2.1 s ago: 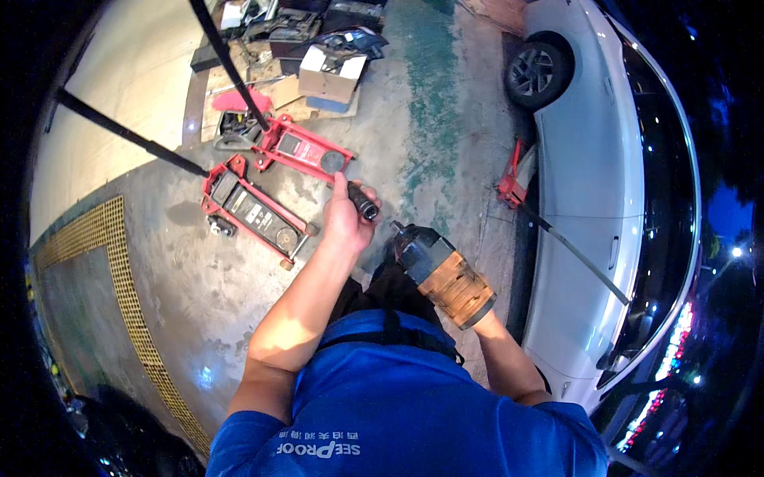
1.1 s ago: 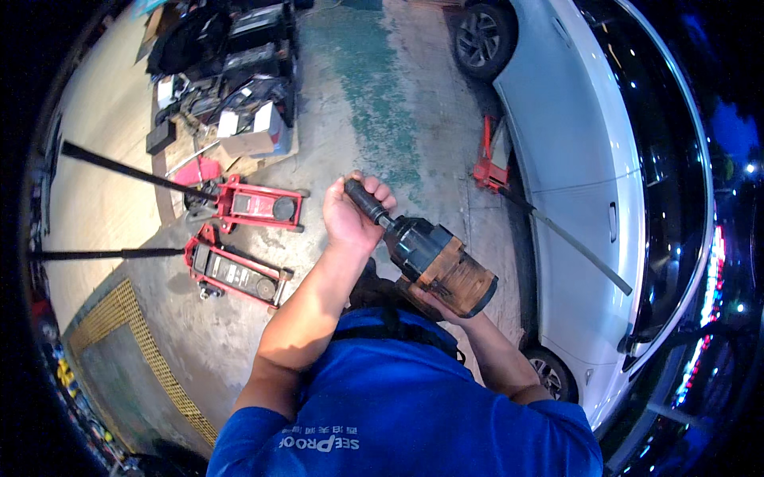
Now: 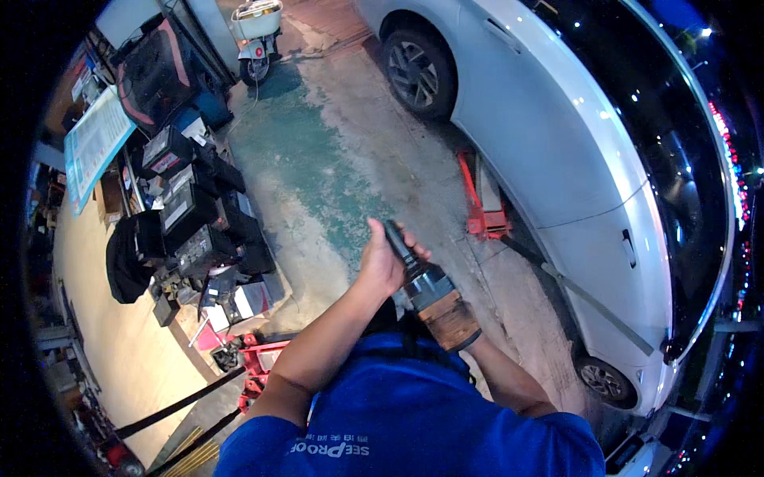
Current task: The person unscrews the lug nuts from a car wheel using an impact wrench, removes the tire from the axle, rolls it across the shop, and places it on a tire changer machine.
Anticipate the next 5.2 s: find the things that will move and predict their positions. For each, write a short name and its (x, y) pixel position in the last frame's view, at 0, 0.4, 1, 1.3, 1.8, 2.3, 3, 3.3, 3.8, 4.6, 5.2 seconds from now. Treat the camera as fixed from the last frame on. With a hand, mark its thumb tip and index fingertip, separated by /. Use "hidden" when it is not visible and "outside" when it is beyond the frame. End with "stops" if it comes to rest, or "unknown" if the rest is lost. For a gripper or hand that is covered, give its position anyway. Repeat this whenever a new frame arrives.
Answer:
orange and black impact wrench: (439, 305) (414, 195) (352, 68) (368, 75) (355, 64) (378, 83) (403, 84) (402, 82) (403, 81) (405, 80) (393, 90)
black impact socket: (398, 241) (373, 142) (333, 45) (371, 60) (369, 54) (399, 70) (415, 73) (419, 69) (420, 69) (421, 69) (413, 75)
left hand: (368, 218)/(401, 228) (348, 118)/(377, 123) (324, 61)/(329, 70) (324, 124)/(321, 131) (268, 83)/(264, 93) (387, 69)/(388, 76) (417, 70)/(418, 76) stops
right hand: (435, 309)/(423, 298) (412, 204)/(400, 196) (355, 75)/(361, 64) (365, 77)/(375, 75) (350, 64)/(354, 65) (372, 81)/(377, 82) (393, 83)/(398, 81) (393, 80)/(398, 79) (395, 80)/(400, 79) (394, 79)/(402, 80) (387, 90)/(395, 91)

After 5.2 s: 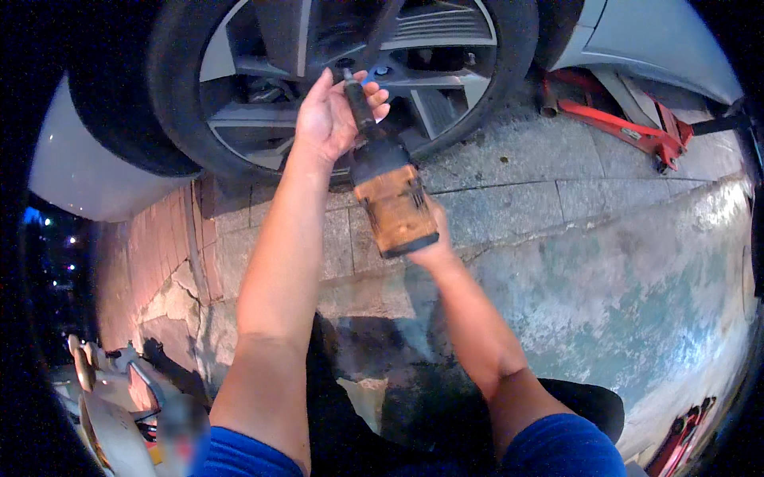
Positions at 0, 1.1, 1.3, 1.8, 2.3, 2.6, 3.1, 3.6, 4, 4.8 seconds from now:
orange and black impact wrench: (393, 198) (423, 159) (421, 152) (393, 147) (385, 143) (375, 160) (431, 219) (415, 209) (429, 182) (405, 168)
black impact socket: (359, 105) (378, 81) (384, 83) hidden hidden hidden (378, 170) (367, 152) (390, 110) (379, 104)
metal lug bolt: (347, 75) hidden hidden hidden hidden hidden hidden (284, 255) stops
left hand: (327, 69)/(365, 76) (296, 235)/(297, 236) (355, 121)/(362, 131) (386, 69)/(392, 85) (377, 69)/(391, 80) (369, 80)/(396, 89) (342, 167)/(357, 174) (312, 271)/(314, 279) (368, 132)/(381, 141) (383, 99)/(398, 107)
right hand: (384, 223)/(395, 193) (400, 190)/(399, 172) (399, 183)/(399, 162) (380, 173)/(394, 144) (388, 175)/(409, 149) (401, 195)/(421, 165) (424, 254)/(422, 232) (404, 236)/(404, 216) (413, 206)/(411, 187) (386, 195)/(384, 176)

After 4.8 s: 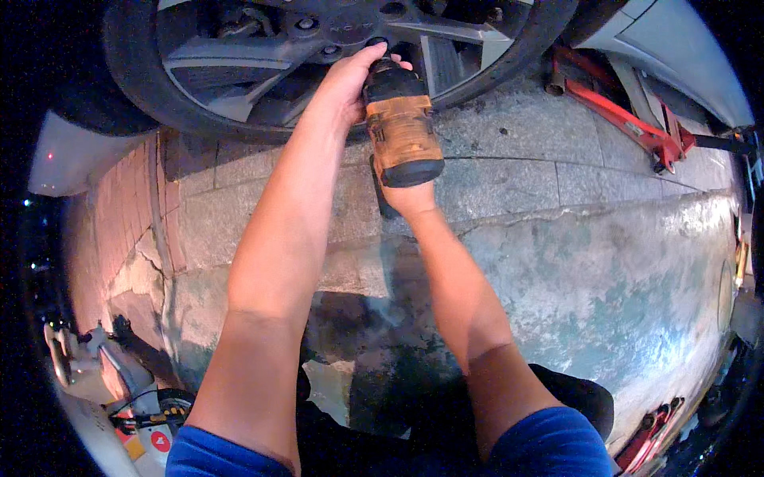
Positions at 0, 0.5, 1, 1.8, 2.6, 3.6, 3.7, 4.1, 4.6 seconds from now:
orange and black impact wrench: (401, 126) (428, 176) (434, 191) (479, 174) (490, 176) (481, 168) (459, 173) (396, 152) (370, 133)
black impact socket: (378, 49) (391, 89) (392, 112) (447, 95) (457, 93) (439, 90) (412, 94) (347, 66) (338, 58)
metal lug bolt: (370, 41) (370, 41) (370, 41) (377, 46) (385, 46) hidden hidden hidden (210, 215)
left hand: (384, 44)/(400, 56) (361, 54)/(398, 60) (361, 74)/(364, 80) (381, 45)/(381, 49) (390, 47)/(375, 50) (288, 219)/(283, 218) (266, 233)/(261, 232) (297, 126)/(304, 134) (339, 52)/(353, 58)
right hand: (374, 157)/(374, 134) (409, 194)/(412, 177) (413, 213)/(412, 196) (449, 202)/(451, 178) (458, 202)/(460, 191) (442, 203)/(444, 187) (429, 205)/(430, 187) (373, 184)/(373, 164) (346, 165)/(346, 147)

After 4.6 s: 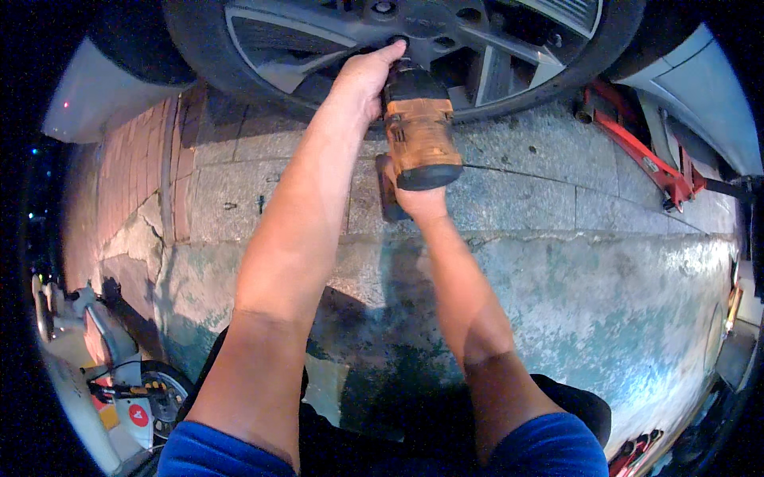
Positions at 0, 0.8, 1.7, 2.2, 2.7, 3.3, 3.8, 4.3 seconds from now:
orange and black impact wrench: (420, 129) (414, 142) (452, 190) (433, 121) (402, 99) (402, 103) (425, 164) (442, 198)
black impact socket: (401, 49) (401, 55) (403, 98) (390, 22) (383, 6) (382, 12) (404, 53) (382, 118)
metal lug bolt: (383, 7) (383, 7) (383, 7) hidden hidden hidden (393, 19) (313, 198)
left hand: (403, 43)/(413, 52) (382, 46)/(420, 56) (286, 211)/(283, 213) (384, 38)/(401, 46) (391, 12)/(400, 26) (379, 12)/(409, 22) (368, 17)/(416, 28) (300, 181)/(305, 180)
right hand: (390, 156)/(394, 138) (406, 165)/(426, 140) (420, 216)/(423, 196) (403, 155)/(403, 133) (364, 137)/(371, 118) (375, 137)/(391, 108) (405, 196)/(427, 161) (421, 226)/(423, 205)

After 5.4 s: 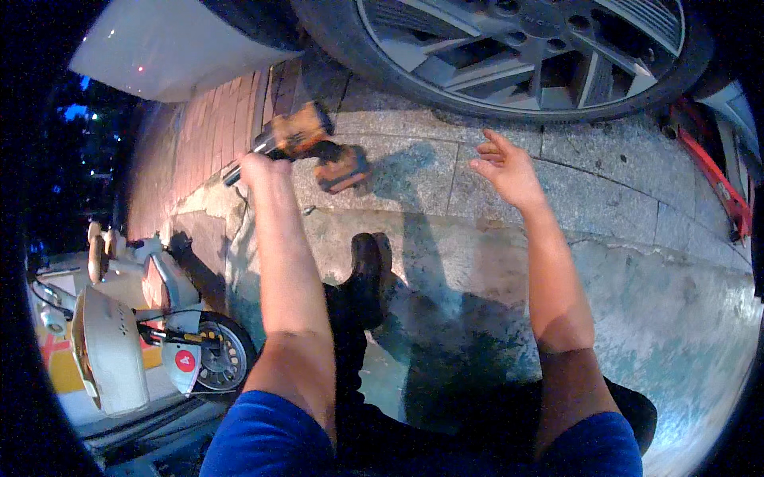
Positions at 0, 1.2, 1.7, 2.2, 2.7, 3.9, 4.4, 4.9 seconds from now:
orange and black impact wrench: (303, 134) (279, 163) stops
black impact socket: (235, 174) (245, 205) (245, 205) (245, 205) (245, 205) (245, 205) (245, 205) hidden
car wheel with black tire: (523, 26) (523, 26) (523, 26) (523, 26) (523, 26) (514, 44) (520, 190) (551, 315)
left hand: (239, 151)/(254, 134) (384, 65)/(381, 66) outside (408, 80)/(390, 75) (216, 446)/(216, 429) (446, 1)/(455, 7) (352, 244)/(408, 237) (237, 52)/(269, 51)

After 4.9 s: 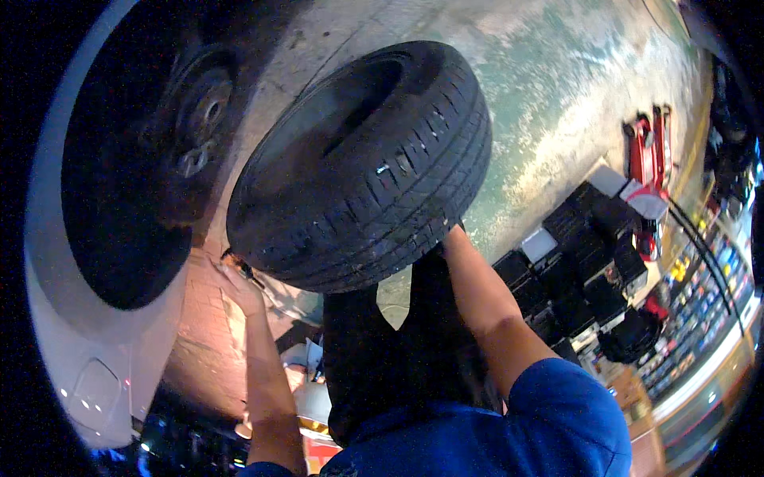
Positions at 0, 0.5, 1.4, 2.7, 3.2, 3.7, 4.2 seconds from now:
car wheel with black tire: (361, 167) (412, 111) (549, 43) (670, 99) (699, 81) (695, 78) (706, 87)
left hand: (228, 265)/(219, 254) (289, 112)/(288, 94) outside (688, 70)/(678, 59) unknown
right hand: (413, 186)/(415, 171) (419, 199)/(404, 196) (625, 92)/(609, 104) (666, 148)/(664, 155) (715, 105)/(708, 117) (692, 121)/(685, 118) (701, 125)/(690, 115)

